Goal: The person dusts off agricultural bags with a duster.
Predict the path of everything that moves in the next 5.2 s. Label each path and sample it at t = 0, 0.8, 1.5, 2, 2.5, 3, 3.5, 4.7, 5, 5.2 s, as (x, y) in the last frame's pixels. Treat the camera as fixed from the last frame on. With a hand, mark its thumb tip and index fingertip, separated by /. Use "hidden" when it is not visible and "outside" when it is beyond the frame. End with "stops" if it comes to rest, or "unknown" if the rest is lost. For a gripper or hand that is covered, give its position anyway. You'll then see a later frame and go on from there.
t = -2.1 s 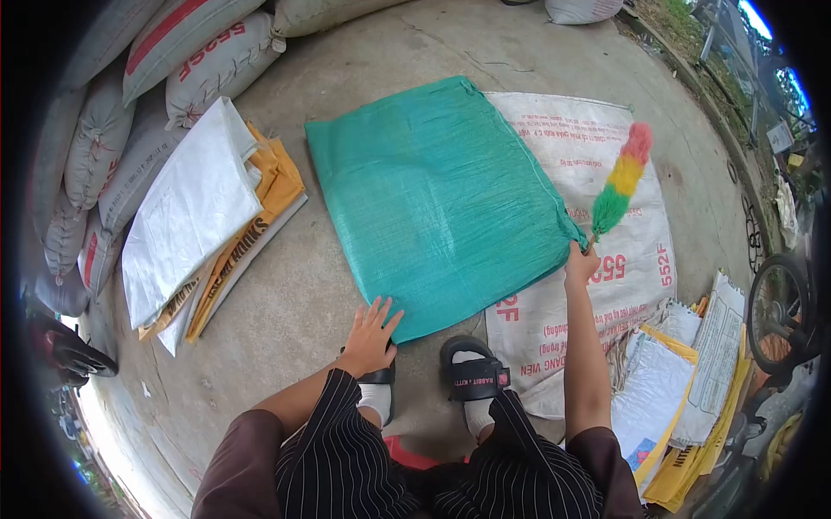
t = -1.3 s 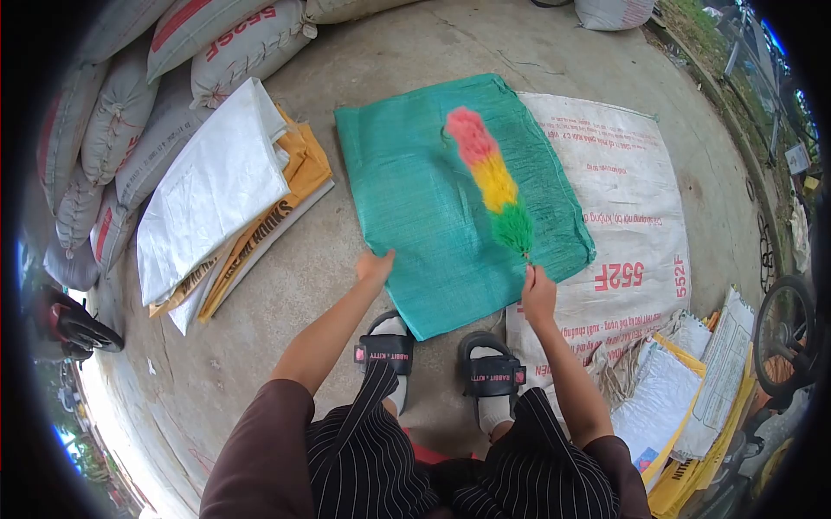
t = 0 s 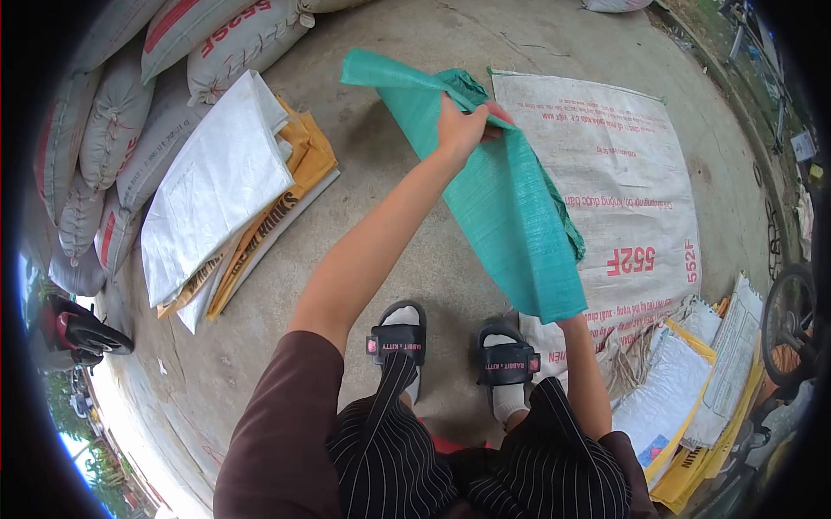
multicolored feather duster: hidden (556, 172) (570, 167) (530, 341) (610, 298) (453, 289) (685, 287) (449, 81) (360, 44) (438, 76)
green woven sack: (491, 195) (476, 189) (489, 179) (502, 171) (522, 222) (533, 240) (531, 245) (184, 168) (190, 220) (189, 230)
left hand: (487, 107)/(465, 90) (449, 210)/(422, 197) (464, 193)/(454, 197) (502, 201)/(503, 205) (420, 239)/(419, 247) (418, 264)/(416, 260) (407, 259)/(404, 265) (106, 275)/(108, 269) (145, 282)/(124, 297) (187, 261)/(167, 262)
right hand: (567, 265)/(548, 269) (556, 262)/(568, 264) (580, 244)/(588, 242) (607, 393)/(600, 400) (626, 372)/(616, 376) (535, 338)/(540, 340) (653, 348)/(644, 356) (307, 127)/(317, 140) (417, 114)/(421, 126) (516, 147)/(520, 160)

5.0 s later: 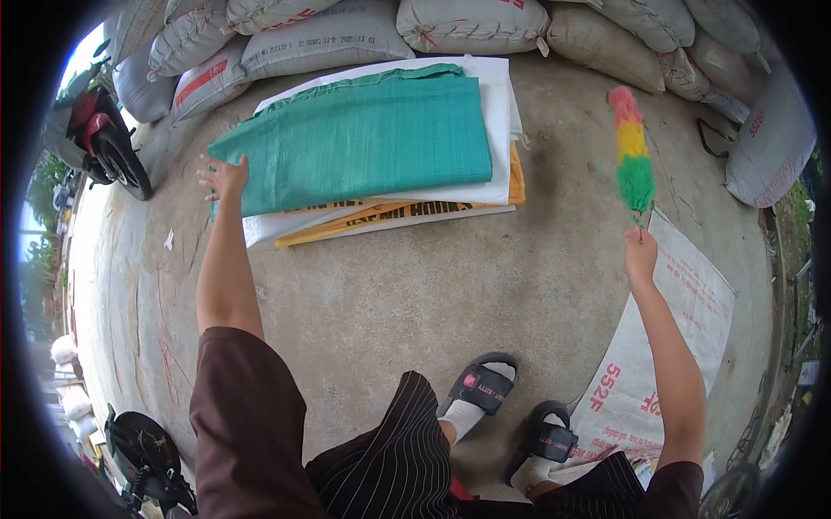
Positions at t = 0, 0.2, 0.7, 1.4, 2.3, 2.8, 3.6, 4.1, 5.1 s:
multicolored feather duster: (631, 141) (655, 209) (676, 281) (729, 338) (666, 462) (783, 372) (734, 367) (691, 379) (635, 392)
green woven sack: (357, 143) (354, 153) (358, 155) (391, 123) stops
white Dam Phu My fertilizer sack: (658, 498) (658, 498) (658, 498) (658, 498) outside (730, 442) (686, 363) (683, 355) (772, 318)
left hand: (238, 159)/(201, 155) (310, 176)/(282, 160) (339, 184)/(341, 195) (381, 147)/(372, 152) (549, 354)/(563, 341) (666, 438)/(684, 397) (619, 355)/(599, 335) (654, 306)/(639, 307) unknown
right hand: (635, 230)/(627, 238) (673, 299)/(667, 306) (676, 362)/(667, 370) (699, 406)/(692, 413) (626, 510)/(625, 512) (759, 359)/(755, 363) (691, 398)/(685, 399) (624, 432)/(631, 430) (630, 460)/(621, 471)

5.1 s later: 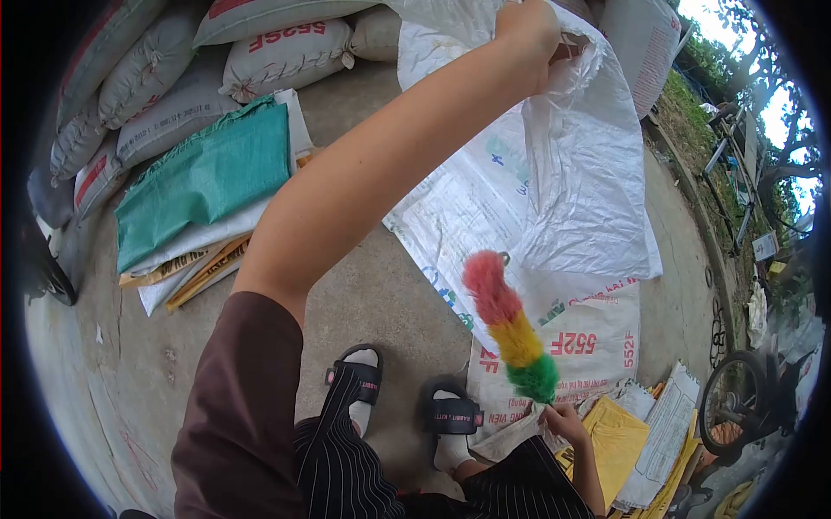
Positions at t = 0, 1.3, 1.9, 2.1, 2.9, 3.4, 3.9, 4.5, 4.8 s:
multicolored feather duster: (515, 340) hidden (634, 315) (508, 319) (429, 301) (537, 282) (537, 242) (585, 237) (464, 329)
white Dam Phu My fertilizer sack: (532, 182) (492, 287) (485, 289) (505, 288) (506, 272) (493, 282) (482, 297) (469, 301) (479, 300)
left hand: outside/(560, 16) (294, 203)/(299, 206) (334, 254)/(328, 250) (367, 244)/(356, 247) (355, 271)/(344, 267) (350, 309)/(346, 301) (331, 333)/(325, 329) (310, 334)/(305, 330) (323, 288)/(327, 291)
right hand: (546, 409)/(542, 423) (632, 388)/(629, 394) (618, 386)/(607, 392) (543, 387)/(537, 396) (491, 354)/(492, 359) (537, 352)/(537, 359) (532, 310)/(532, 318) (569, 294)/(563, 301) (528, 373)/(532, 378)

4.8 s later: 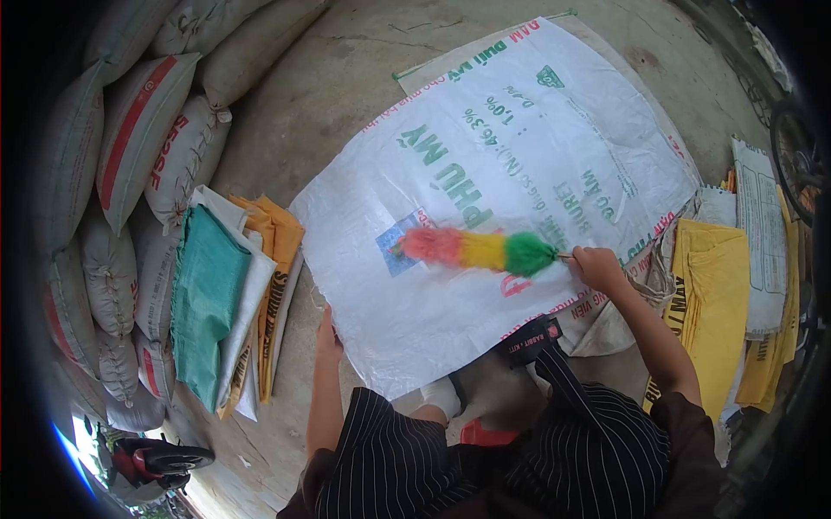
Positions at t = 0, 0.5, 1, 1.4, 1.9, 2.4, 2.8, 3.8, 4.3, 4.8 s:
multicolored feather duster: (482, 250) (606, 157) (629, 171) (436, 263) (482, 78) (601, 81) (577, 211) hidden hidden hidden
white Dam Phu My fertilizer sack: (487, 205) (463, 193) (414, 232) (423, 224) (406, 235) (398, 226) (395, 236) (368, 136) (430, 197) (498, 149)
left hand: (335, 308)/(344, 304) (265, 298)/(269, 298) (221, 340)/(218, 340) (238, 346)/(234, 338) (239, 347)/(236, 339) (243, 347)/(238, 345) (196, 268)/(192, 270) (127, 415)/(107, 402) (173, 367)/(160, 340) (200, 340)/(204, 307)
right hand: (576, 253)/(585, 255) (636, 241)/(636, 248) (654, 248)/(652, 258) (536, 258)/(547, 254) (546, 165)/(552, 175) (614, 146)/(616, 158) (667, 255)/(671, 281) (574, 100)/(572, 118) (666, 145)/(654, 153) (726, 178)/(714, 178)

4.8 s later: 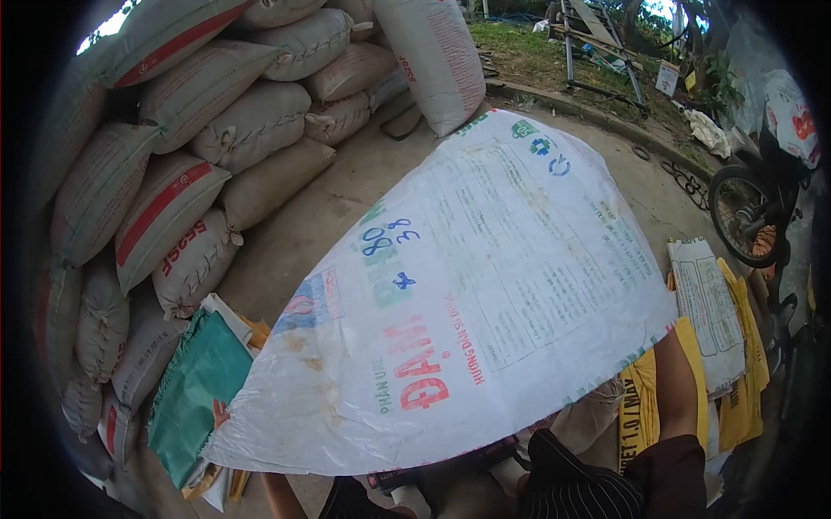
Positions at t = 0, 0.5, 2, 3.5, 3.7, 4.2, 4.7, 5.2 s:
multicolored feather duster: hidden (691, 267) (416, 452) (380, 438) (408, 334) (394, 294) (441, 342) (468, 286)
white Dam Phu My fertilizer sack: (454, 305) (475, 338) (461, 336) (453, 345) (447, 349) (445, 352) (456, 347) (467, 340)
left hand: (214, 408)/(218, 387) (265, 412)/(286, 402) (342, 441)/(348, 452) (343, 454)/(339, 462) (344, 455)/(341, 463) (346, 456)/(338, 466) (343, 457)/(336, 462) (347, 439)/(352, 415)
right hand: (649, 283)/(639, 287) (671, 317)/(660, 322) (502, 423)/(512, 422) (463, 406)/(473, 403) (473, 359)/(482, 361) (450, 334)/(460, 341) (517, 344)/(526, 345) (532, 327)/(538, 335)

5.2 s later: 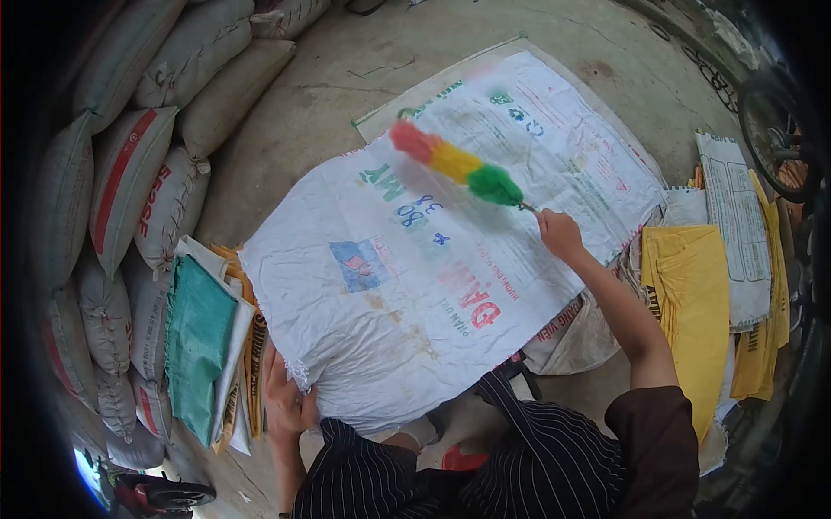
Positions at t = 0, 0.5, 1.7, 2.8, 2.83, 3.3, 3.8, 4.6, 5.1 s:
multicolored feather duster: (454, 162) (553, 100) (572, 193) hidden hidden (588, 301) (637, 291) (492, 234) (474, 174)
white Dam Phu My fertilizer sack: (448, 240) (413, 263) (406, 272) (504, 199) (507, 205) (499, 212) (495, 208) (483, 207) (482, 209)
left hand: (310, 389)/(309, 360) (222, 431)/(207, 414) (202, 372)/(200, 365) (623, 207)/(617, 208) (617, 218)/(611, 219) (477, 273)/(431, 277) (498, 293)/(447, 288) (415, 293)/(404, 291) (407, 256)/(391, 256)
right hand: (540, 214)/(548, 223) (593, 157)/(596, 169) (608, 292)/(606, 301) (597, 309)/(571, 327) (589, 311)/(569, 327) (596, 350)/(589, 367) (679, 379)/(671, 402) (537, 313)/(538, 317) (521, 258)/(524, 266)

